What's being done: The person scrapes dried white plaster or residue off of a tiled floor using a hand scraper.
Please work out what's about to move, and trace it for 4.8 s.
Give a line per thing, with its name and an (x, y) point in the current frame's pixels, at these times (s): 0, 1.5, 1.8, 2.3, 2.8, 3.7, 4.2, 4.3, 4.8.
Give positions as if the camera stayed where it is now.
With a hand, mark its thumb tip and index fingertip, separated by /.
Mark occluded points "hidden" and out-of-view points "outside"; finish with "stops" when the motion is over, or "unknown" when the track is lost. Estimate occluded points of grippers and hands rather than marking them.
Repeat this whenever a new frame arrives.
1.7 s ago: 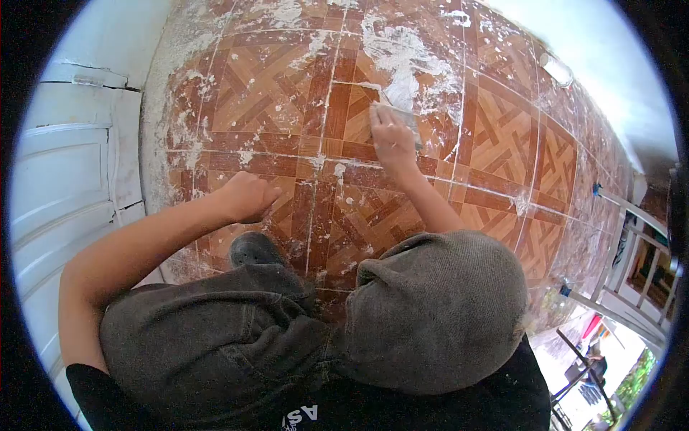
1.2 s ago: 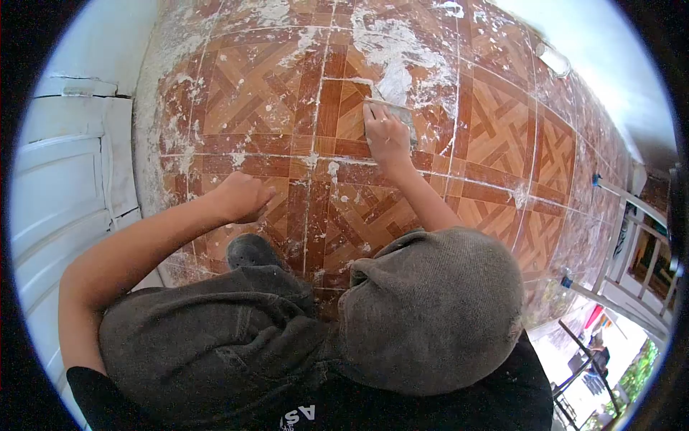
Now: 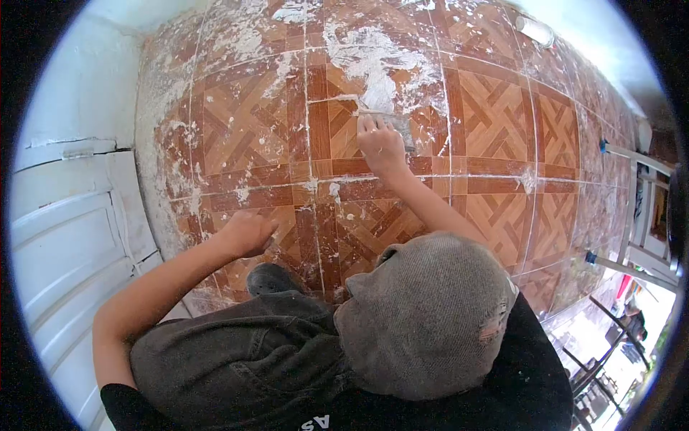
flat gray metal scraper: (386, 131) (386, 134) (385, 137) (382, 124) (386, 132) (399, 139) (409, 125) (409, 135) (408, 122)
left hand: (271, 237)/(269, 226) (271, 237)/(269, 226) (267, 239)/(264, 229) (270, 238)/(264, 228) (266, 236)/(261, 230) (262, 243)/(257, 233) (268, 234)/(263, 226) (270, 231)/(264, 223) (267, 240)/(262, 231)
right hand: (371, 139)/(368, 123) (369, 140)/(366, 133) (367, 142)/(364, 127) (361, 133)/(361, 120) (368, 138)/(369, 127) (382, 146)/(382, 135) (391, 135)/(388, 118) (391, 137)/(388, 123) (388, 129)/(386, 120)

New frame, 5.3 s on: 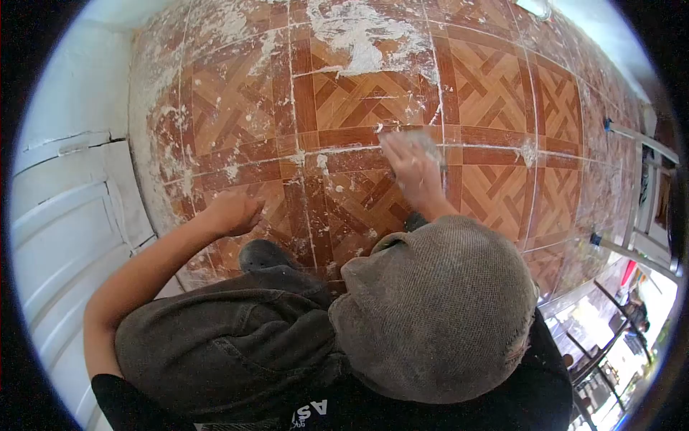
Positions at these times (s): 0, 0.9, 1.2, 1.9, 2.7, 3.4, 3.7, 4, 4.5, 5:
flat gray metal scraper: (411, 152) (398, 141) (397, 133) (387, 121) (372, 103) (412, 91) (420, 154) (414, 77) (444, 159) (424, 81)
left hand: (257, 213)/(252, 207) (255, 212)/(252, 202) (258, 210)/(253, 203) (258, 208)/(253, 202) (255, 209)/(249, 205) (258, 204)/(255, 201) (254, 208)/(249, 208) (259, 204)/(253, 202) (256, 207)/(251, 203) (261, 199)/(256, 196)
right hand: (403, 158)/(388, 142) (387, 150)/(372, 129) (387, 143)/(372, 118) (374, 127)/(361, 108) (353, 115)/(343, 92) (399, 102)/(381, 84) (411, 164)/(395, 141) (409, 89)/(394, 76) (435, 171)/(423, 153) (420, 88)/(405, 79)

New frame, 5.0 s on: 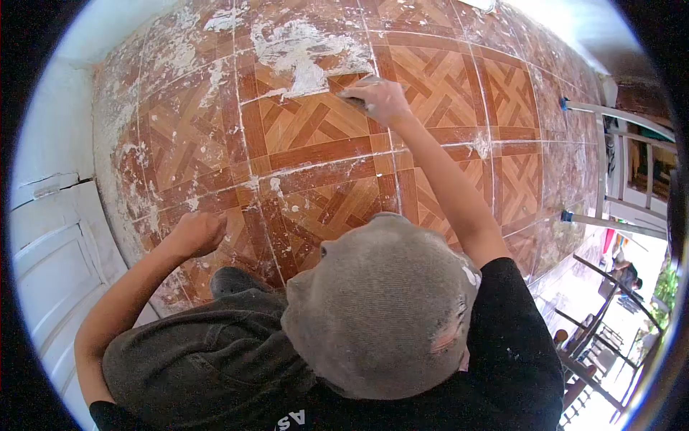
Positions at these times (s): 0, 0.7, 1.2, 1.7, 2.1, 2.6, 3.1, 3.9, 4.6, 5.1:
flat gray metal scraper: (365, 92) (386, 111) (404, 146) (418, 122) (409, 105) (402, 89) (404, 82) (397, 169) (381, 77) (375, 71)
left hand: (221, 227)/(216, 226) (221, 233)/(214, 232) (220, 232)/(214, 231) (219, 236)/(214, 234) (218, 235)/(213, 233) (220, 237)/(217, 229) (221, 239)/(218, 233) (224, 235)/(219, 230) (217, 231)/(213, 228) (198, 184)/(196, 180)
right hand: (362, 99)/(345, 93) (392, 98)/(398, 102) (407, 131)/(412, 136) (414, 106)/(423, 108) (401, 93)/(412, 94) (392, 79)/(405, 70) (396, 71)/(410, 65) (395, 181)/(386, 165) (382, 90)/(370, 81) (378, 83)/(365, 79)

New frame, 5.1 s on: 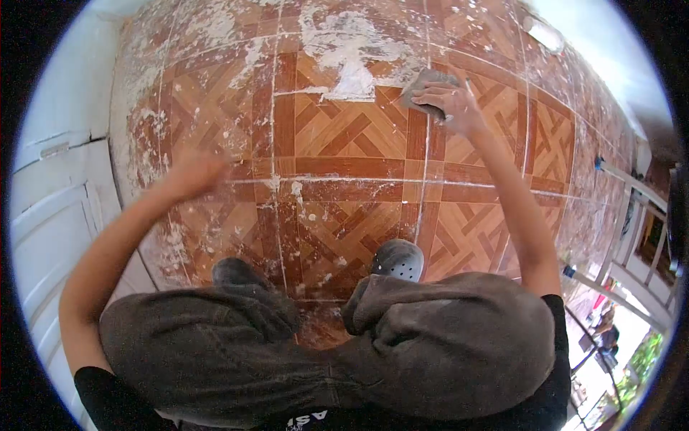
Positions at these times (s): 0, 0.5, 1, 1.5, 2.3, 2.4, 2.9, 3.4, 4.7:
flat gray metal scraper: (430, 94) (466, 98) outside (272, 94) (267, 121) (265, 118) (277, 108) (274, 112) (285, 77)
left hand: (216, 174)/(214, 168) (51, 141)/(62, 109) unknown
right hand: (429, 108)/(417, 100) (471, 100)/(458, 89) outside (254, 98)/(258, 77) (252, 118)/(263, 101) (248, 119)/(262, 101) (258, 106)/(271, 93) (261, 102)/(273, 93) (269, 71)/(277, 68)

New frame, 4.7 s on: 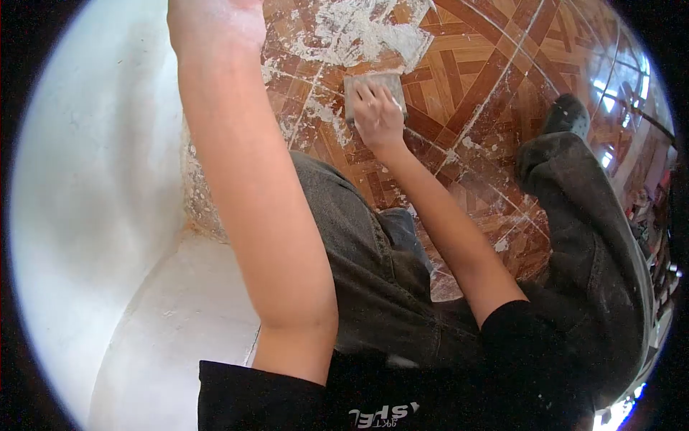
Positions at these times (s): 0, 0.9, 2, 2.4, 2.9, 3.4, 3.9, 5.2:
flat gray metal scraper: (374, 97) (357, 103) (345, 92) (341, 94) (343, 82) (345, 84) (346, 89) (355, 81)
left hand: outside outside (164, 10)/(171, 1) (163, 18)/(168, 9) (169, 13)/(174, 6) (164, 16)/(167, 12) (180, 6)/(183, 1) (171, 18)/(174, 12)
right hand: (358, 108)/(359, 100) (341, 105)/(340, 94) (320, 99)/(324, 73) (313, 94)/(319, 71) (317, 90)/(321, 67) (320, 89)/(323, 64) (323, 93)/(323, 68) (332, 91)/(333, 66)

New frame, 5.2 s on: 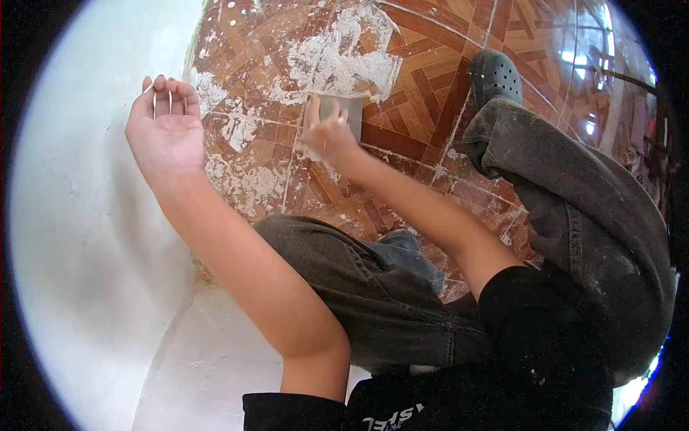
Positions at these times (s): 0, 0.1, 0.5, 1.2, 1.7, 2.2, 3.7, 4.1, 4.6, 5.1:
flat gray metal scraper: (336, 117) (335, 115) (333, 111) (330, 107) (332, 104) (337, 114) (334, 92) (347, 140) (378, 113) (387, 118)
left hand: (152, 90)/(153, 82) (154, 88)/(155, 79) (159, 82)/(159, 73) (156, 86)/(158, 78) (150, 95)/(150, 87) (141, 105)/(142, 95) (137, 121)/(139, 111) (132, 125)/(135, 112) (195, 33)/(198, 23) (230, 6)/outside
right hand: (316, 131)/(313, 107) (315, 125)/(312, 100) (309, 120)/(309, 94) (302, 122)/(303, 98) (307, 111)/(308, 88) (316, 117)/(313, 93) (306, 97)/(309, 71) (330, 147)/(325, 126) (363, 127)/(354, 108) (372, 125)/(364, 112)

